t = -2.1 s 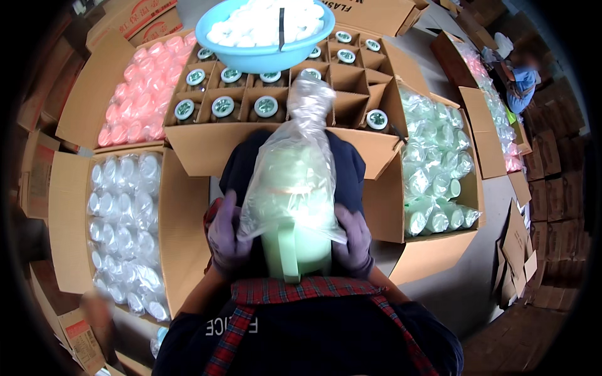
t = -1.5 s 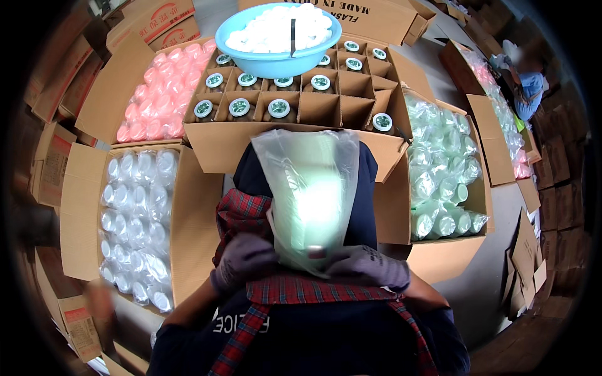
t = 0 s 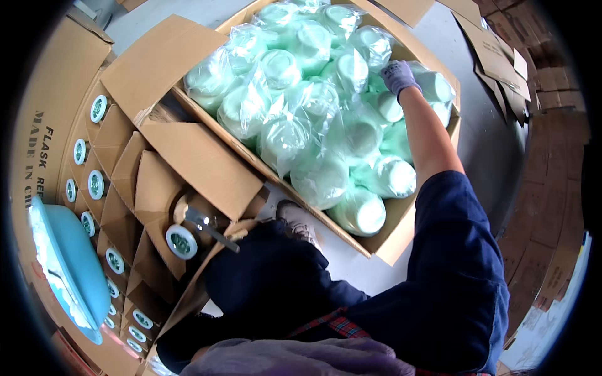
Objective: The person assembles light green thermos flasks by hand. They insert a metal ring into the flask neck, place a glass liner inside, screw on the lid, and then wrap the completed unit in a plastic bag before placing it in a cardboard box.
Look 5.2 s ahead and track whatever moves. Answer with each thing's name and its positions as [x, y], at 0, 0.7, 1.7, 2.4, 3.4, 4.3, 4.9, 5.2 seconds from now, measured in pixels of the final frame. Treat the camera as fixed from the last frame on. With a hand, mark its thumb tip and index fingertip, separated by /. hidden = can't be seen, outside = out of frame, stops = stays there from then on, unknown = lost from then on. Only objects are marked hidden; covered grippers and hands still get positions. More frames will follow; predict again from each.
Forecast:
light green thermos flask: [425, 87] [406, 83] hidden hidden hidden hidden hidden hidden
clear plastic bag: [426, 86] [406, 81] hidden hidden hidden hidden hidden hidden
light green thermos flask body: [381, 107] hidden [231, 361] [228, 355] stops
round green base cap with black center: hidden hidden [170, 345] outside [130, 338] [130, 295] [135, 289] [137, 296]
small light green cup lid: [391, 106] hidden outside hidden hidden hidden hidden hidden
left hand: outside [124, 262]/[203, 179] outside outside [126, 342]/[114, 319] [143, 320]/[114, 299] [153, 322]/[120, 304] [142, 325]/[116, 303]
right hand: [386, 75]/[386, 76] [371, 88]/[374, 85] [241, 340]/[215, 331] [217, 354]/[188, 328] [158, 341]/[122, 342] [126, 300]/[142, 279] [128, 291]/[144, 282] [144, 319]/[134, 278]

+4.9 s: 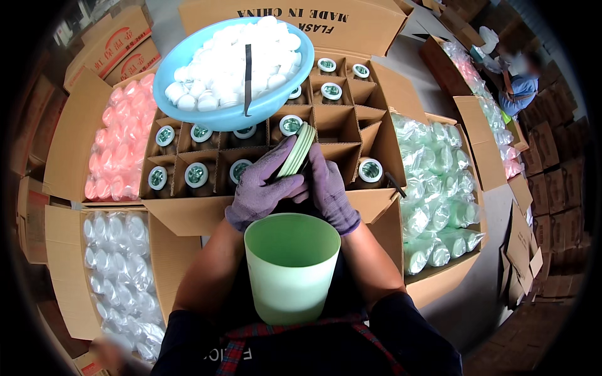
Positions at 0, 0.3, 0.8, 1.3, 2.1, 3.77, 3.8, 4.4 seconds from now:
light green thermos flask body: [292, 270] [292, 270] [297, 274] [170, 236] [201, 227] [223, 293] [225, 294] [231, 298]
round green base cap with black center: [297, 152] [288, 156] [241, 168] stops
small light green cup lid: hidden hidden hidden [301, 252] [209, 79] stops
thin dark metal strip tool: [248, 79] [248, 79] [248, 79] [248, 79] [252, 72] [283, 278] [283, 280] [279, 285]
left hand: [293, 180]/[293, 140] [283, 169]/[282, 136] [280, 292]/[265, 257] [102, 246]/[118, 249] [145, 227]/[159, 224] [235, 316]/[232, 261] [238, 316]/[235, 262] [257, 319]/[245, 278]
right hand: [310, 145]/[295, 159] [288, 170]/[305, 148] [337, 287]/[333, 262] [289, 283]/[294, 240] [264, 84]/[255, 83] [294, 291]/[292, 278] [294, 291]/[293, 279] [289, 292]/[293, 284]

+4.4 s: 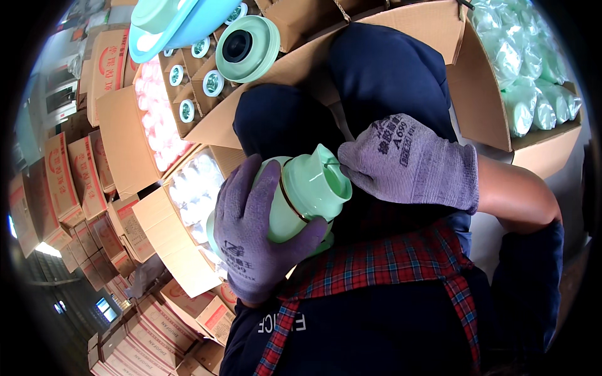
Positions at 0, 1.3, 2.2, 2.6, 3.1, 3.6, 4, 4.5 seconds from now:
light green thermos flask body: [287, 197] [291, 215] [251, 227] [243, 213] [250, 200] [261, 201] [265, 202] [267, 203]
thin dark metal strip tool: [334, 164] [344, 205] [281, 182] [290, 160] [313, 157] [299, 153] [300, 150] [305, 154]
left hand: [313, 220]/[276, 169] [317, 235]/[279, 203] [220, 117]/[215, 98] [228, 245]/[197, 193] [207, 162]/[207, 161] [221, 154]/[213, 161] [227, 154]/[217, 161] [231, 155]/[221, 162]
right hand: [350, 172]/[355, 160] [361, 211]/[371, 223] [277, 201]/[279, 188] [285, 184]/[303, 194] [346, 163]/[317, 140] [324, 160]/[313, 146] [325, 161]/[314, 145] [326, 161]/[324, 152]

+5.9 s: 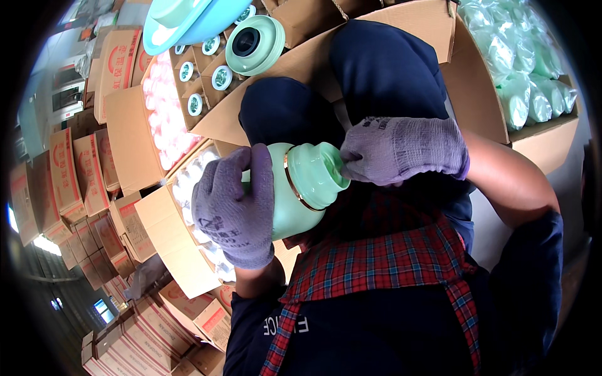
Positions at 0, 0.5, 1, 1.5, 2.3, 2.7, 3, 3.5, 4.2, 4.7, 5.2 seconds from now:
light green thermos flask body: [287, 188] [276, 195] [272, 198] [270, 198] [243, 195] [286, 159] [250, 150] [336, 149] [337, 137] [337, 137] [356, 140]
thin dark metal strip tool: [340, 165] [337, 146] hidden hidden hidden hidden outside stops
silvery glass flask liner: hidden hidden hidden hidden hidden hidden hidden hidden outside outside [407, 17]
left hand: [260, 152]/[249, 155] [225, 172]/[219, 174] [219, 177]/[213, 180] [211, 184]/[209, 185] [179, 201]/[186, 202] [195, 191]/[198, 196] [184, 191]/[199, 198] [287, 142]/[269, 106] [225, 106]/[211, 73] outside/[97, 24] [346, 198]/[280, 126]
right hand: [345, 170]/[363, 176] [332, 169]/[331, 157] [332, 108]/[328, 92] [337, 89]/[323, 90] unknown

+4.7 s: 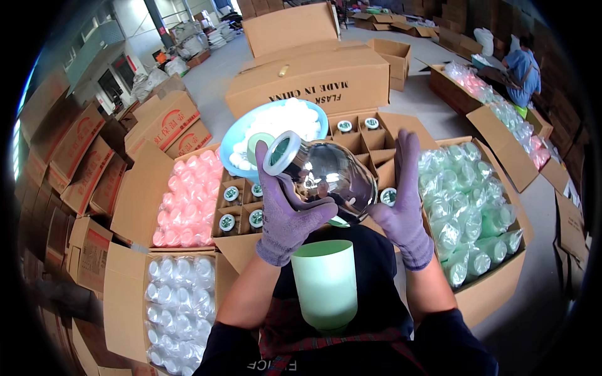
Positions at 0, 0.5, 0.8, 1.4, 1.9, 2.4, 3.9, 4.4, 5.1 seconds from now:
light green thermos flask body: [325, 285] [336, 289] [358, 316] [409, 310] [403, 300] [396, 298] [331, 295] [326, 285] [327, 287]
round green base cap with black center: [337, 221] [337, 221] [337, 221] [337, 221] [337, 221] [337, 221] [337, 221] [291, 203] [324, 241]
silvery glass flask liner: [325, 176] [389, 221] [411, 289] [399, 316] [394, 310] [386, 301] [328, 272] [324, 273] hidden
left hand: [334, 205]/[260, 143] [323, 318]/[302, 265] [314, 350]/[295, 298] [382, 349]/[390, 287] [374, 342]/[374, 297] [372, 339]/[376, 315] [257, 217]/[243, 206] [292, 209]/[277, 206] [305, 277]/[322, 246]
right hand: [355, 213]/[410, 136] [418, 213]/[407, 186] [415, 302]/[405, 271] [392, 312]/[400, 280] [387, 302]/[398, 263] [395, 300]/[401, 255] [311, 283]/[329, 272] [300, 228]/[286, 197] [342, 249]/[330, 235]

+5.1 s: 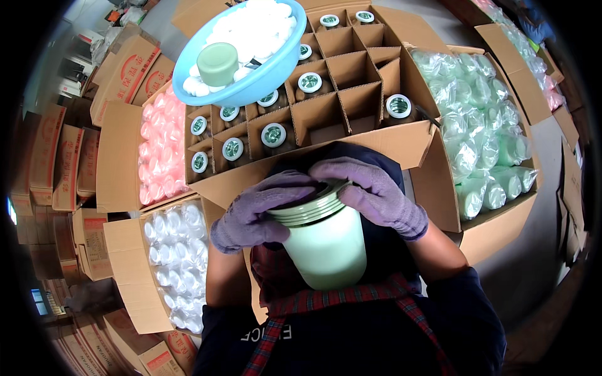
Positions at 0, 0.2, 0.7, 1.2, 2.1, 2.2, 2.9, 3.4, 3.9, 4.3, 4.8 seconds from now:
light green thermos flask body: [324, 244] [322, 244] [314, 223] [313, 221] [314, 264] [321, 292] [345, 271] [340, 283] [332, 289] [331, 299] [343, 296]
round green base cap with black center: [309, 201] [308, 201] [305, 188] [303, 186] [311, 261] [324, 297] [366, 263] [359, 278] [361, 296] [366, 305] [374, 300]
two-pronged wooden wrench with dark handle: [428, 116] [428, 116] [428, 116] [428, 116] [428, 116] [428, 116] [426, 104] [438, 110] [363, 326] [367, 314] [388, 291]
left hand: [292, 239]/[309, 190] [283, 226]/[297, 200] [272, 194]/[277, 170] [272, 210]/[285, 171] [306, 201]/[318, 180] [336, 225]/[349, 221] [311, 240]/[313, 238] [345, 223]/[352, 226] [390, 251]/[393, 249] [367, 238]/[358, 245] [326, 267]/[317, 268]
right hand: [339, 194]/[319, 172] [337, 196]/[320, 190] [354, 259]/[326, 198] [349, 236]/[325, 180] [340, 279]/[326, 266] [350, 306]/[333, 296] [423, 106]/[428, 105] [437, 106]/[441, 108] [387, 341]/[382, 335] [376, 317]/[379, 305] [385, 291]/[396, 280]

